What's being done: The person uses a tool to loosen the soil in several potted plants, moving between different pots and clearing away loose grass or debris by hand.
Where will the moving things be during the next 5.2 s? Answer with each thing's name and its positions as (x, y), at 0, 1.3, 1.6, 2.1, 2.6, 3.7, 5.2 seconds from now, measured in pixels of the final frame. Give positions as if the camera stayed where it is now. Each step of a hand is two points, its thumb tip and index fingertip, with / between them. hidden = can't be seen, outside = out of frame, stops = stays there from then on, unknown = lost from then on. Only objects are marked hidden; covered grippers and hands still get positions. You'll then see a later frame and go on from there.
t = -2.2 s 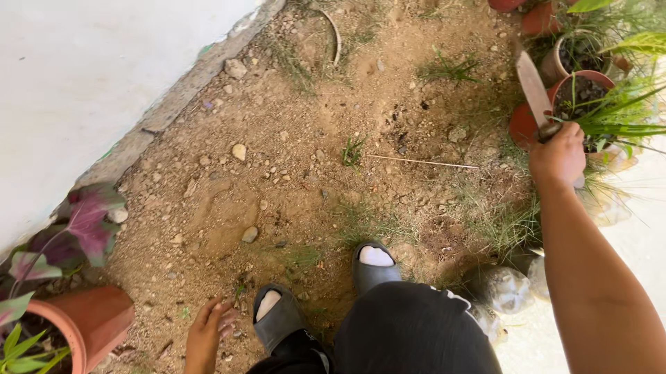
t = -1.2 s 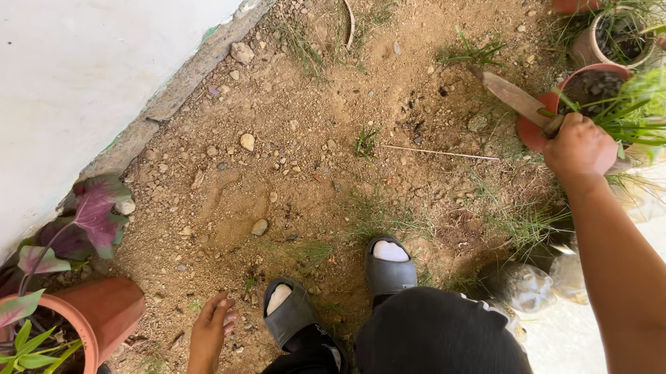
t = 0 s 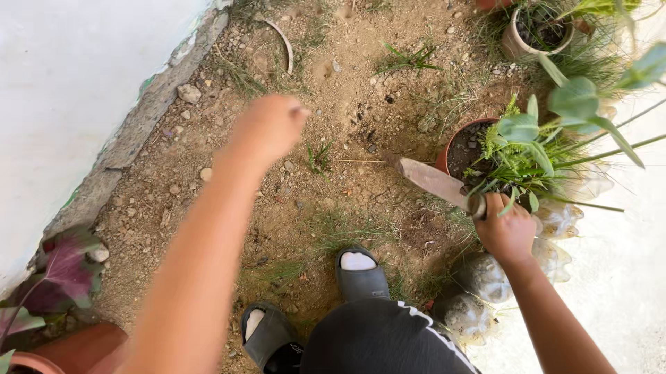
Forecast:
large knife with dark handle: (456, 193) (585, 183) (549, 152) (320, 143) (275, 214) (299, 251) (182, 232)
small terracotta pot with tall white-flowered plant: (481, 156) (493, 166) (457, 175) (255, 206) (206, 246) (157, 250) (163, 250)
left hand: (306, 120)/(298, 138) (463, 187)/(447, 161) (423, 187)/(422, 166) (240, 243)/(224, 226) (187, 271)/(174, 249) (199, 281)/(205, 276) (209, 241)/(207, 238)
right hand: (478, 205)/(489, 203) (509, 206)/(521, 196) (492, 193)/(501, 181) (308, 221)/(308, 213) (280, 251)/(284, 231) (336, 281)/(341, 261) (205, 249)/(204, 234)

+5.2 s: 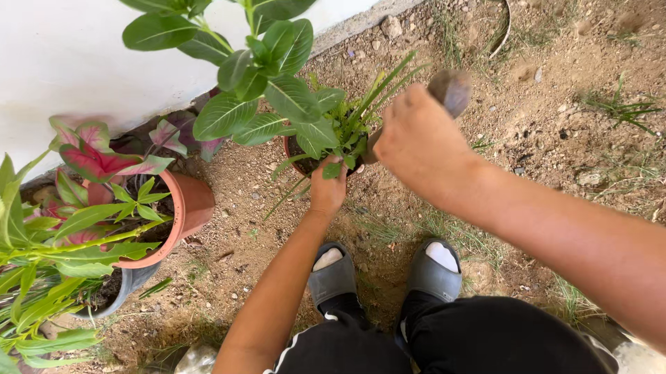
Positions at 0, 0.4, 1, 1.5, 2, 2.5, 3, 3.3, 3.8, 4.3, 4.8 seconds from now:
large knife with dark handle: (406, 127) (414, 129) (404, 141) (414, 140) (421, 135) (428, 133) (391, 164) (409, 155) (419, 149) (407, 164) (417, 169)
small round-leaved weed sprig: (338, 163) (350, 157) (362, 170) (329, 160) (326, 159) (328, 160) (349, 171) (331, 171) (327, 175) (327, 178) (307, 175)
left hand: (345, 163)/(344, 159) (346, 164)/(344, 160) (351, 182)/(352, 168) (340, 162)/(335, 155) (337, 162)/(336, 157) (338, 162)/(338, 159) (345, 176)/(346, 164) (341, 171)/(338, 168) (330, 173)/(332, 173) (332, 182)/(335, 172) (323, 178)/(323, 176)
right hand: (416, 151)/(421, 139) (439, 131)/(429, 119) (430, 144)/(419, 121) (442, 141)/(424, 126) (451, 142)/(426, 124) (451, 148)/(434, 118) (423, 179)/(398, 149) (431, 170)/(410, 143) (439, 168)/(421, 141) (413, 184)/(407, 154) (434, 198)/(424, 164)

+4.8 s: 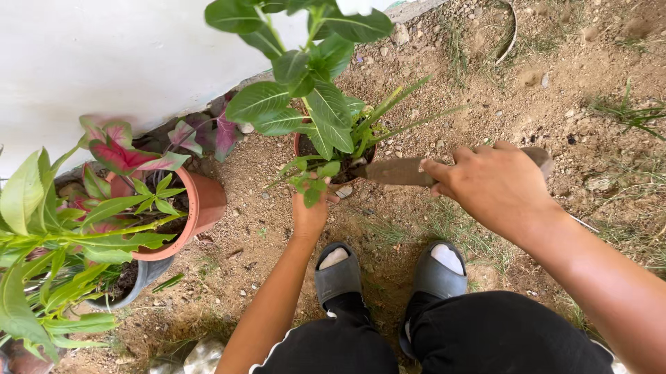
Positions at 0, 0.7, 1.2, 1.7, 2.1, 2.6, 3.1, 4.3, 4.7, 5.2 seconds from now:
large knife with dark handle: (418, 172) (402, 185) (397, 186) (386, 186) (394, 199) (398, 205) (400, 199) (422, 177) (432, 175) (425, 178)
small round-leaved weed sprig: (312, 179) (298, 166) (298, 170) (234, 191) (268, 198) stops
left hand: (327, 181)/(327, 180) (317, 169)/(318, 168) (320, 168)/(320, 161) (250, 207)/(236, 210) (341, 183)/(344, 176) (329, 177)/(331, 169) (280, 198)/(278, 196) (325, 127)/(324, 114) (321, 110)/(325, 104) (322, 129)/(324, 118)
right hand: (436, 200)/(425, 168) (416, 206)/(417, 180) (409, 198)/(410, 176) (396, 199)/(402, 180) (414, 223)/(403, 190) (417, 229)/(403, 192) (421, 224)/(406, 193) (439, 198)/(435, 169) (452, 180)/(451, 173) (434, 194)/(435, 164)

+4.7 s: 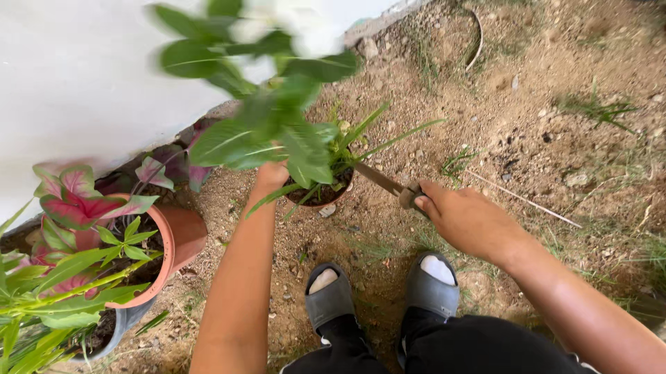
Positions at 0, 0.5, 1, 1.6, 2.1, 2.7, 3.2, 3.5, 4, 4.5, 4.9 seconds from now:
large knife with dark handle: (401, 192) (394, 196) (396, 187) (396, 185) (402, 191) (404, 189) (396, 183) (392, 179) (388, 180) (389, 161) (408, 159)
clump of fine yellow-green weeds: hidden hidden hidden hidden hidden hidden hidden (256, 99) (244, 139) (231, 184) (231, 184)
left hand: (290, 129)/(293, 124) (293, 148)/(295, 136) (302, 139)/(309, 121) (281, 129)/(282, 122) (310, 114)/(325, 116) (295, 137)/(298, 133) (300, 133)/(305, 133) (253, 121)/(251, 118) (240, 160)/(238, 141) (289, 125)/(293, 124) (306, 128)/(310, 128)
right hand: (419, 197)/(420, 188) (403, 212)/(404, 179) (411, 198)/(404, 171) (419, 195)/(407, 173) (409, 198)/(404, 179) (424, 201)/(417, 179) (416, 194)/(405, 175) (412, 192)/(405, 171) (406, 188)/(401, 168) (411, 165)/(398, 151) (432, 160)/(417, 148)

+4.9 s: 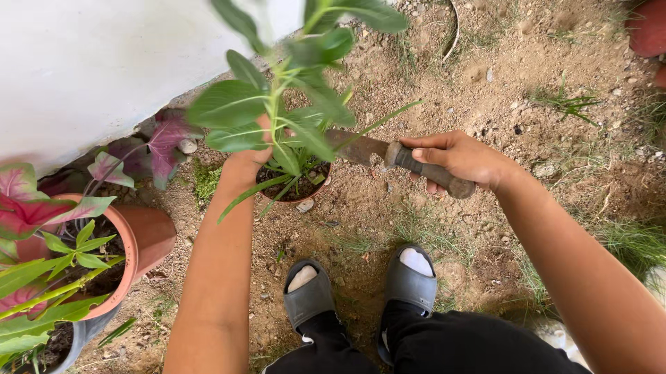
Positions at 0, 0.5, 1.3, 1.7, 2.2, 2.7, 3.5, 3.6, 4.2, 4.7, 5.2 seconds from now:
large knife with dark handle: (389, 153) (388, 148) (383, 158) (363, 157) (368, 146) (371, 158) (336, 203) (332, 207) (337, 207) (316, 210) (335, 199)
left hand: (285, 120)/(289, 121) (276, 127)/(277, 127) (266, 137)/(268, 134) (256, 133)/(262, 133) (264, 146)/(265, 142) (198, 168)/(197, 164) (281, 198)/(275, 200) (276, 191)/(273, 190) (260, 182)/(249, 163) (260, 181)/(259, 162) (261, 184)/(249, 165)
right hand: (414, 154)/(399, 141) (411, 148)/(398, 139) (406, 169)/(397, 152) (382, 169)/(374, 149) (384, 163)/(378, 141) (394, 177)/(389, 152) (376, 219)/(345, 202) (369, 222)/(339, 200) (358, 231)/(339, 204) (328, 228)/(320, 207) (352, 215)/(344, 200)

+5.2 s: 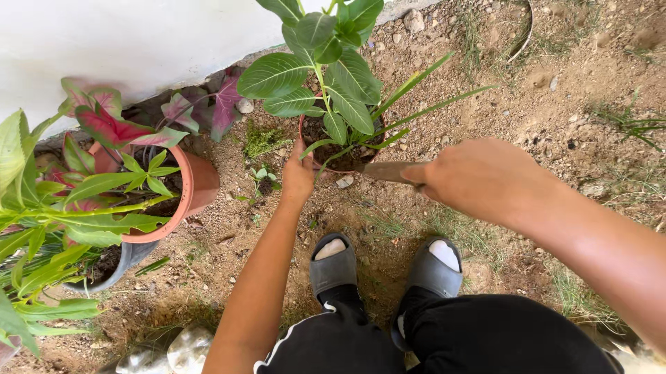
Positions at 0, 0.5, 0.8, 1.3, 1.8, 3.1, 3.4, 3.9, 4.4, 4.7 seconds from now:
large knife with dark handle: (406, 173) (397, 178) (412, 151) (420, 142) (426, 150) (399, 159) (409, 152) (420, 153) (418, 148) (403, 132)
left hand: (311, 154)/(302, 134) (308, 152)/(300, 136) (307, 156)/(298, 139) (300, 158)/(300, 161) (383, 166)/(369, 146) (299, 164)/(285, 127) stops
right hand: (423, 190)/(412, 176) (413, 196)/(397, 177) (445, 168)/(444, 163) (460, 160)/(448, 154) (442, 173)/(424, 148) (410, 168)/(409, 162) (410, 172)/(410, 148) (425, 166)/(425, 132) (428, 158)/(428, 130) (409, 151)/(410, 133)

